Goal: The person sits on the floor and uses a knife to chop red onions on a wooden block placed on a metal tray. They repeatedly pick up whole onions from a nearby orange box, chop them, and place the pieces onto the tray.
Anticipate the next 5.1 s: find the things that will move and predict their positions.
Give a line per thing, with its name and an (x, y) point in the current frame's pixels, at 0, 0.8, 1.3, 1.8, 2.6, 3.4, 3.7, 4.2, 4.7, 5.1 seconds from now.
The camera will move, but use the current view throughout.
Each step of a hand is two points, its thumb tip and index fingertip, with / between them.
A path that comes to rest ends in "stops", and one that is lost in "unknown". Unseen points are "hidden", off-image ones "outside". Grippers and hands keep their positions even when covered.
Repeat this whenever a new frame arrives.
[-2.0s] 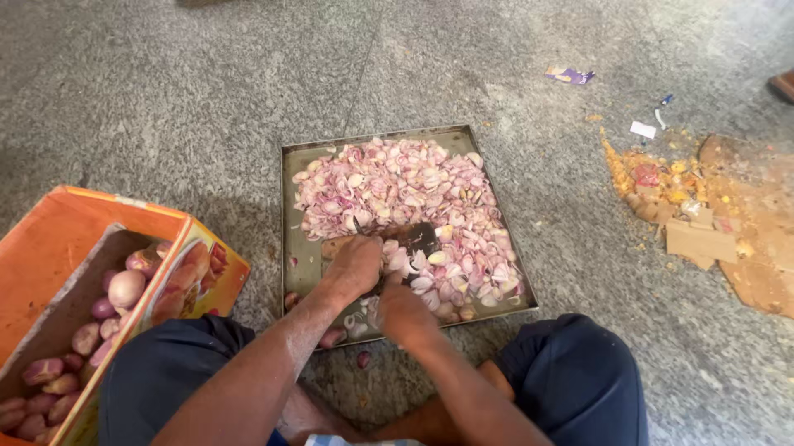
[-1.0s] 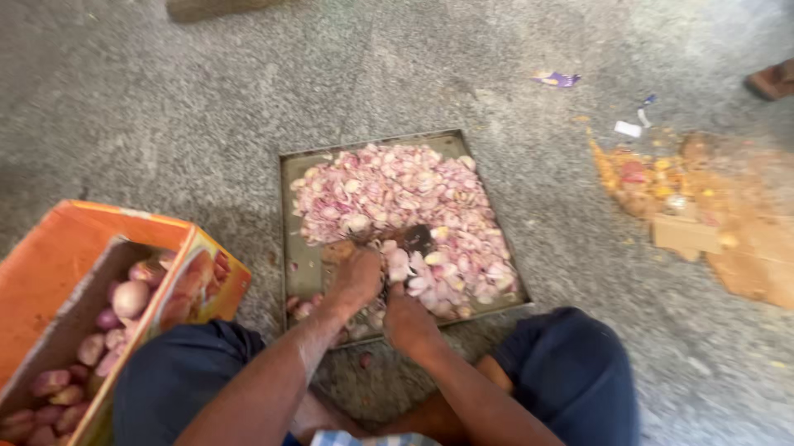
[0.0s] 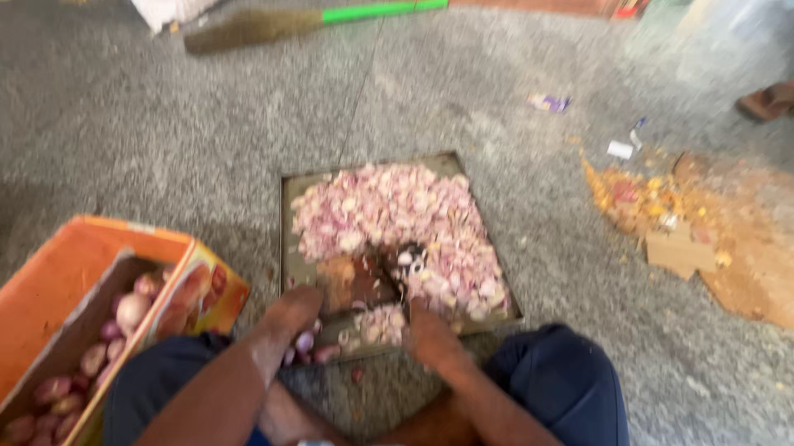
black-bladed knife: (388, 274) (373, 281) (384, 288) (388, 289) (376, 293) (391, 285) (390, 290) stops
peeled red onion: hidden (333, 271) (374, 283) (376, 286) (370, 286) (378, 281) stops
left hand: (310, 318)/(312, 313) (332, 283)/(332, 281) (364, 282)/(369, 280) (373, 277)/(375, 277) (366, 278)/(369, 280) (369, 275)/(374, 270) (375, 276)/(379, 273) (372, 284)/(375, 277) stops
right hand: (408, 330)/(414, 308) (396, 334)/(406, 310) (402, 337)/(409, 312) (398, 329)/(400, 310) (384, 322)/(389, 303) (414, 333)/(417, 294) (410, 328)/(412, 303) (399, 322)/(404, 298) (394, 324)/(399, 305) (394, 333)/(403, 307)

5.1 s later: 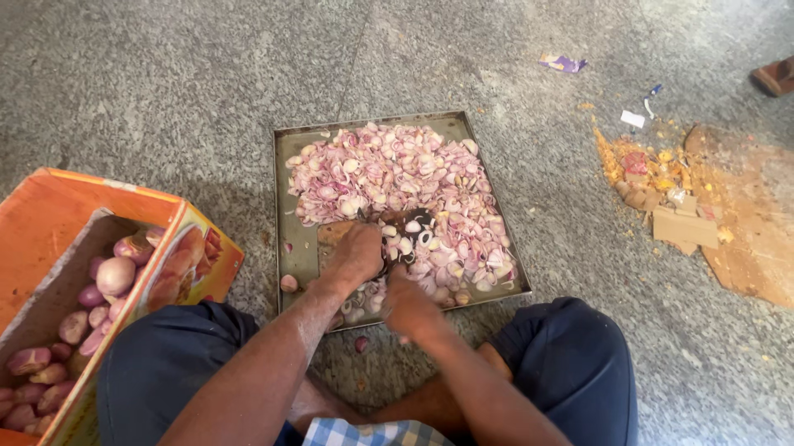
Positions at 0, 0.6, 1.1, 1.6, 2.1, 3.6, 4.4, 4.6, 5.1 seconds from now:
black-bladed knife: (385, 258) (418, 227) (416, 236) (420, 233) (390, 251) (374, 252) (384, 246) (386, 251) (374, 247)
peeled red onion: hidden hidden (291, 291) (321, 243) (371, 248) stops
left hand: (369, 252)/(373, 244) (311, 267)/(305, 262) (300, 288)/(295, 280) (323, 262)/(320, 244) (369, 244)/(366, 242) (363, 244)/(367, 238) (368, 245)/(370, 241) (371, 243)/(375, 238) (368, 249)/(368, 244)
right hand: (393, 300)/(402, 274) (434, 272)/(439, 248) (424, 279)/(431, 255) (428, 278)/(433, 259) (408, 302)/(411, 268) (383, 294)/(391, 273) (396, 292)/(401, 263) (403, 294)/(407, 273) (394, 296)/(399, 257)

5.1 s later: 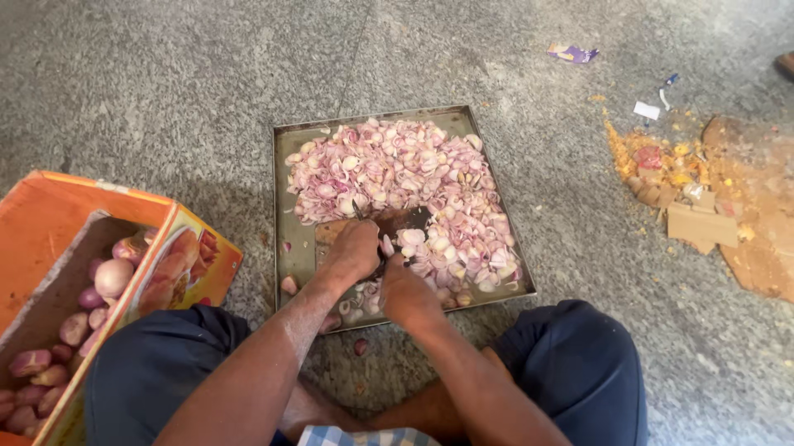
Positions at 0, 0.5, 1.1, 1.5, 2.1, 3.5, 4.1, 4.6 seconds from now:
black-bladed knife: (377, 245) (376, 251) (384, 252) (418, 226) (468, 189) (500, 177) (497, 187) (488, 185)
left hand: (372, 247)/(372, 242) (370, 246)/(372, 242) (382, 237)/(377, 242) (350, 201)/(341, 180) (365, 276)/(379, 215) (456, 276)/(468, 263) (414, 194)/(417, 180) (328, 193)/(330, 184)
right hand: (398, 295)/(402, 255) (388, 299)/(399, 275) (392, 291)/(397, 267) (431, 294)/(427, 270) (479, 247)/(494, 229) (483, 234)/(495, 223) (481, 241)/(484, 236) (473, 232)/(484, 221)

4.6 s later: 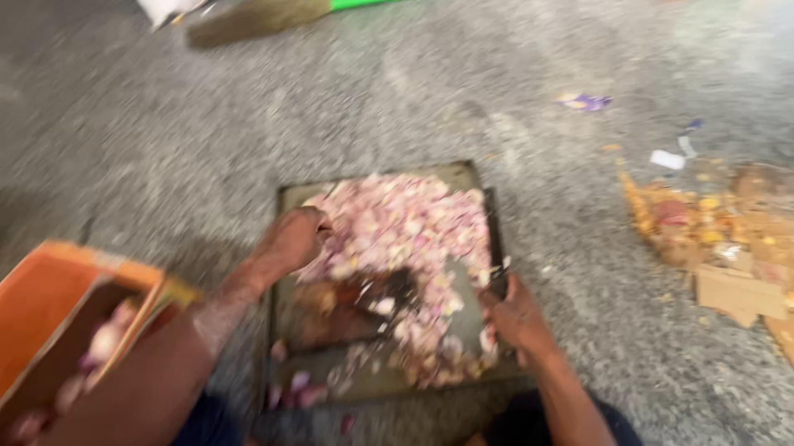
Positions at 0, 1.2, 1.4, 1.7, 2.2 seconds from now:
black-bladed knife: (495, 240) (433, 268) (405, 291) (384, 299) (387, 310)
red onion piece: (324, 229) (363, 290) (364, 282) (373, 294) (378, 302)
left hand: (334, 246)/(337, 237) (366, 289)/(355, 283) (367, 284)/(360, 279) (361, 295)/(369, 288) (369, 298)/(373, 292)
right hand: (479, 291)/(492, 277) (441, 320)/(457, 298) (418, 342)/(430, 324) (400, 351)/(412, 333) (405, 355)/(411, 321)

